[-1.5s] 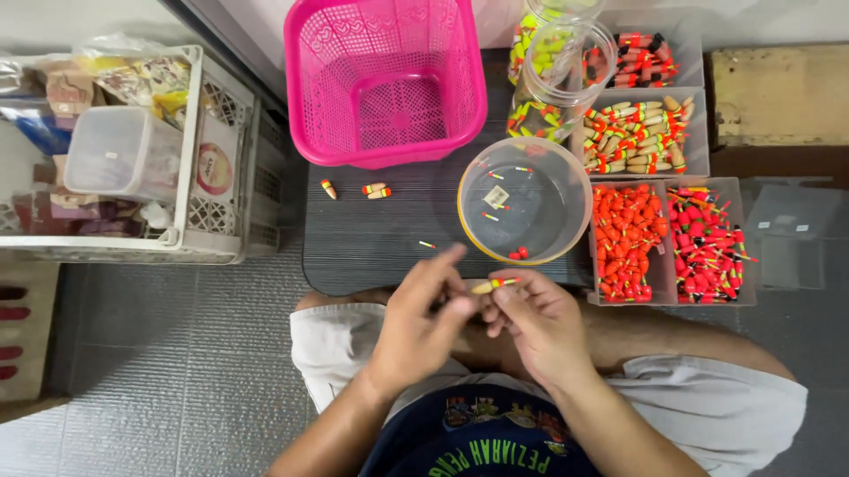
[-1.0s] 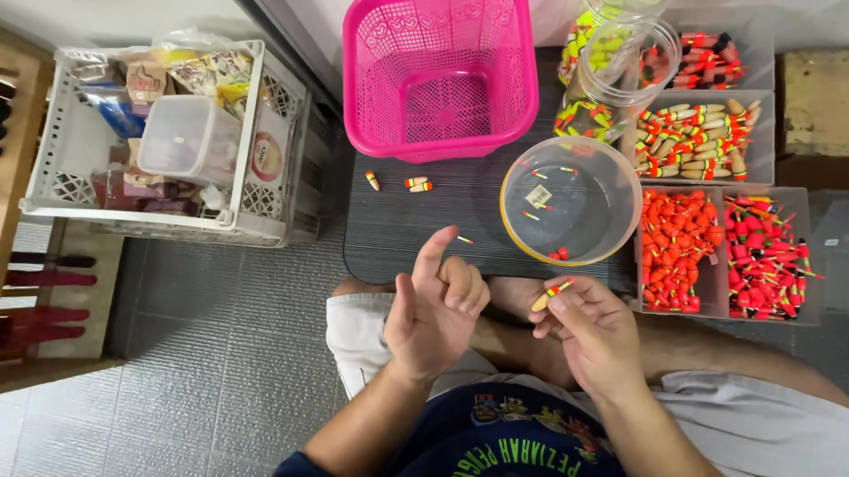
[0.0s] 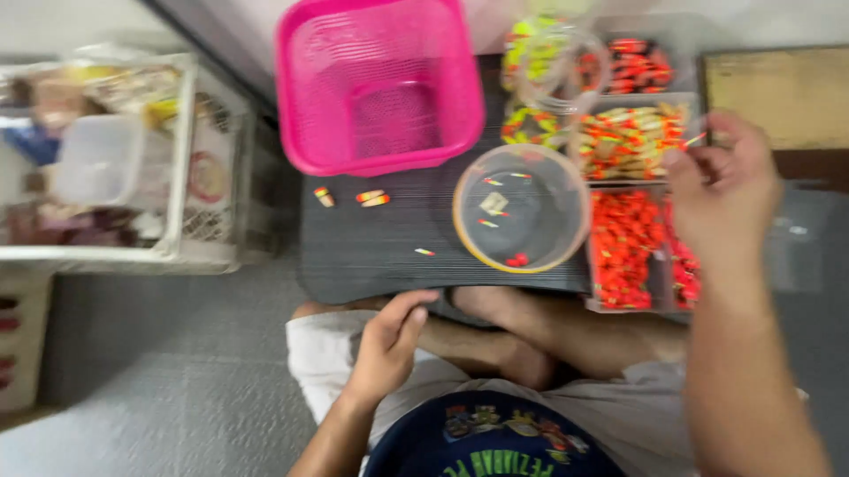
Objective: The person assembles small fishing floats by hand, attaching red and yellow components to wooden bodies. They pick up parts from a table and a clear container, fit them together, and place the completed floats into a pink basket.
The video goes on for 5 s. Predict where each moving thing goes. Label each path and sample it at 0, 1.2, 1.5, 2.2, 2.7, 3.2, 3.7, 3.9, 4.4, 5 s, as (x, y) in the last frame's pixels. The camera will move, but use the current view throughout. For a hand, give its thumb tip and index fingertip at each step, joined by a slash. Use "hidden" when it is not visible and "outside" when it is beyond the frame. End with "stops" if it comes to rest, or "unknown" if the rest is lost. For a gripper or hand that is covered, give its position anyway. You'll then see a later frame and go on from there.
wooden float body with red and yellow bands: (375, 201) (395, 221) (382, 214) (455, 308) (471, 319) (470, 315) (470, 312) (478, 314) (481, 320) (475, 308)
thin white, yellow and red float stem: (520, 175) hidden hidden (499, 304) (485, 317) (487, 313) (490, 310) stops
left hand: (417, 310)/(431, 294) (396, 222)/(395, 216) (385, 220)/(382, 209) (461, 315)/(468, 300) (473, 323)/(479, 308) (471, 317)/(481, 306) (485, 319)/(487, 294) (486, 321)/(489, 302) (481, 324)/(486, 315) (482, 313)/(488, 297)
right hand: (670, 162)/(712, 129) (515, 179)/(520, 186) (508, 180)/(512, 184) (504, 305)/(497, 307) (491, 314)/(482, 309) (489, 313)/(482, 315) (497, 312)/(485, 305) (501, 314)/(494, 308) (510, 323)/(497, 314) (515, 311)/(504, 286)

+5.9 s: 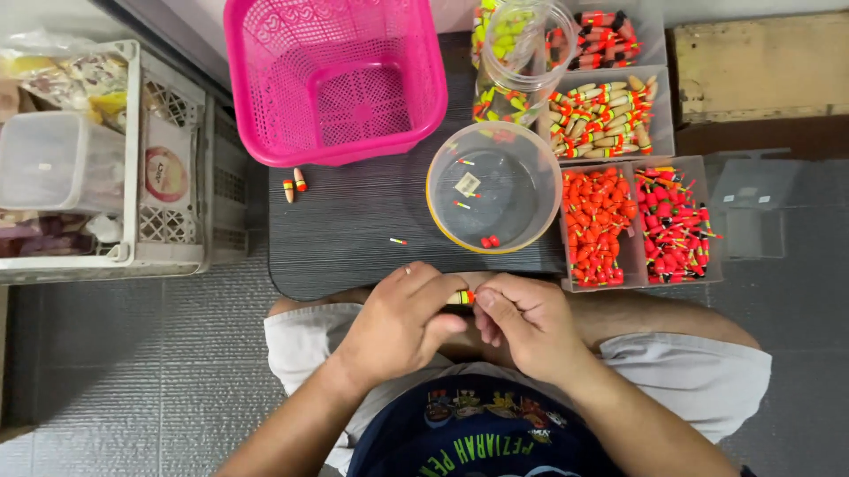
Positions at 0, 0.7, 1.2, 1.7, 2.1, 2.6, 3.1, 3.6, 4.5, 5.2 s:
wooden float body with red and yellow bands: (459, 298) (478, 296) (478, 283) (481, 284) (486, 290) (516, 272) hidden hidden hidden hidden
wooden float body with red and yellow bands: (300, 179) (300, 179) (300, 179) (300, 179) (300, 179) (300, 179) (300, 179) (293, 176) (392, 204) (423, 264)
thin white, yellow and red float stem: (399, 241) (399, 241) (399, 241) (399, 241) (399, 241) (399, 241) (399, 241) (439, 246) (534, 259) (456, 275)
left hand: (468, 325)/(471, 285) (485, 300)/(480, 285) (480, 294)/(480, 275) (481, 293)/(477, 275) (487, 299)/(491, 280) (518, 284)/(519, 260) (305, 259)/(304, 243) (304, 183)/(285, 173) (396, 210)/(389, 194) (406, 248)/(407, 249)
right hand: (482, 290)/(476, 325) (494, 287)/(491, 324) (496, 276)/(487, 313) (499, 274)/(495, 312) (500, 282)/(500, 321) (527, 269)/(517, 249) (602, 160)/(607, 143) (400, 254)/(397, 244) (533, 270)/(527, 254) (465, 278)/(456, 277)

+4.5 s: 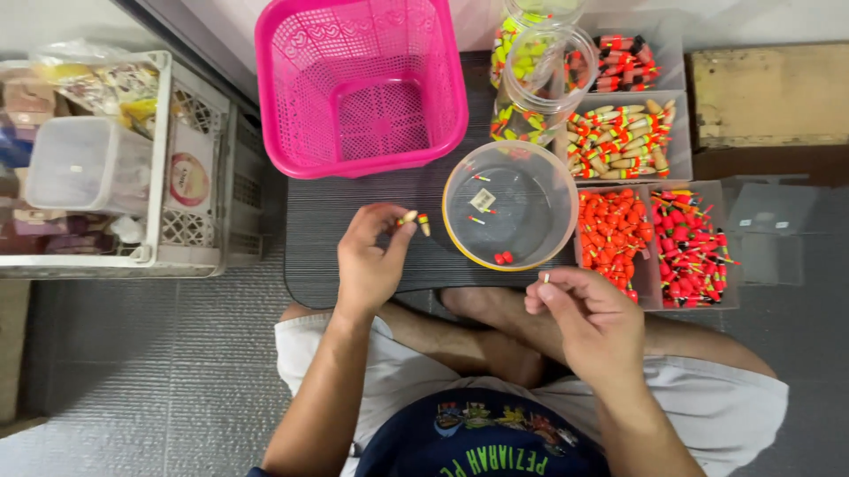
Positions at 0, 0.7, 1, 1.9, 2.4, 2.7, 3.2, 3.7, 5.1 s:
wooden float body with red and yellow bands: (407, 217) (437, 279) (439, 284) (400, 277) (403, 291) (405, 290) (466, 275) (465, 280) (463, 299)
thin white, yellow and red float stem: (547, 278) (469, 292) (455, 290) hidden hidden (493, 218) stops
thin white, yellow and red float stem: (480, 178) (480, 178) (480, 178) (480, 178) (485, 204) (488, 225) (496, 270) (483, 278) hidden
left hand: (411, 224)/(405, 208) (420, 263)/(421, 263) (424, 269)/(425, 269) (391, 271)/(379, 276) (413, 295)/(401, 280) (408, 287)/(404, 284) (460, 278)/(471, 264) (457, 282)/(468, 267) (457, 299)/(464, 289)
right hand: (545, 290)/(540, 273) (478, 296)/(470, 294) (461, 289)/(451, 294) (513, 221)/(510, 217) (482, 188)/(486, 198) (496, 198)/(496, 194) (504, 272)/(501, 258) (490, 277)/(488, 274) (488, 290)/(482, 290)

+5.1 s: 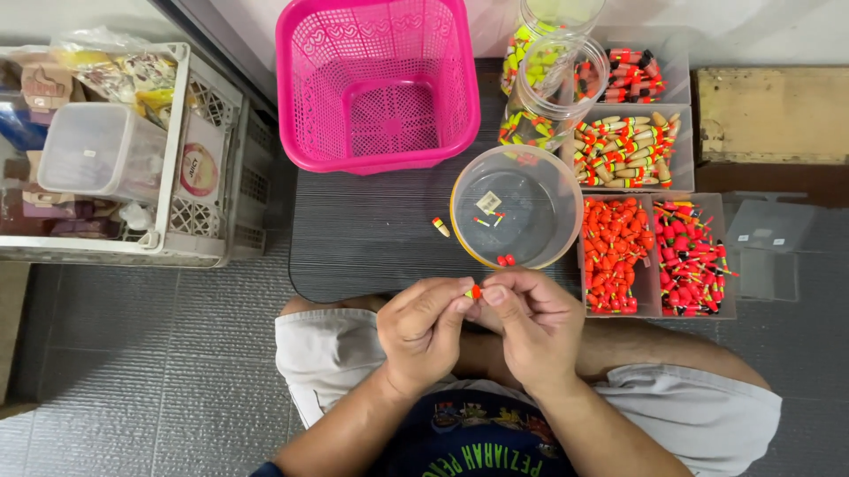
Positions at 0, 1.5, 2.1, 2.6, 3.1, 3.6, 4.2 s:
wooden float body with red and yellow bands: (471, 293) (482, 285) (495, 287) (501, 294) (498, 283) (514, 240) (668, 124)
thin white, yellow and red float stem: hidden hidden hidden (519, 294) (528, 269) (536, 247) (690, 129)
left hand: (465, 291)/(473, 283) (474, 289)/(483, 282) (494, 292)/(494, 277) (496, 297)/(502, 287) (495, 290)/(493, 274) (454, 280)/(470, 203) (416, 236)/(420, 212)
right hand: (495, 286)/(489, 286) (503, 286)/(495, 306) (511, 287)/(508, 308) (527, 292)/(511, 300) (517, 279)/(505, 285) (587, 228)/(525, 220) (672, 135)/(670, 109)

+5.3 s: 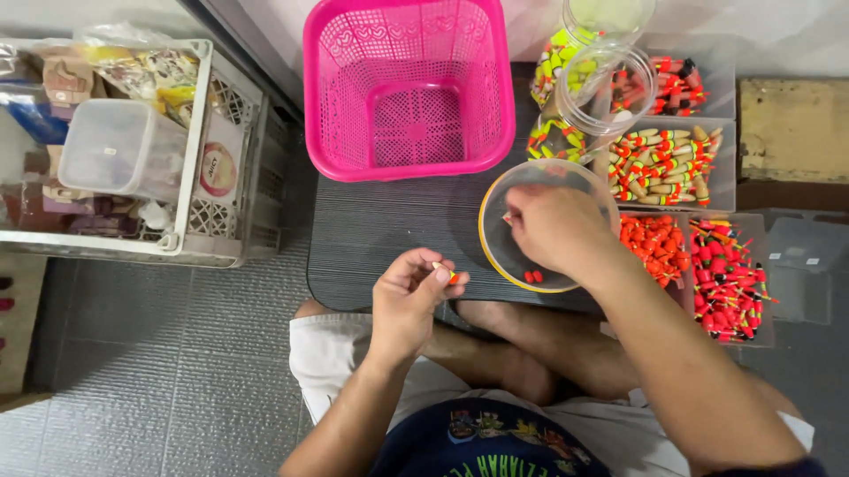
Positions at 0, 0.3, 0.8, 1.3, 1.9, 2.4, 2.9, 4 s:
wooden float body with red and yellow bands: (447, 274) (452, 271) (451, 272) (495, 268) (515, 277) (526, 279) (539, 295) (538, 281)
left hand: (445, 270)/(441, 258) (448, 263)/(442, 264) (448, 277)/(451, 259) (487, 270)/(499, 258) (513, 278)/(522, 266) (521, 276)/(531, 266) (537, 295)/(547, 283) (541, 285)/(553, 271)
right hand: (517, 222)/(520, 219) (526, 226)/(527, 221) (520, 229)/(516, 220) (531, 277)/(535, 264) (535, 281)/(541, 273) (549, 277)/(551, 266) (561, 292)/(547, 299) (556, 273)/(546, 307)

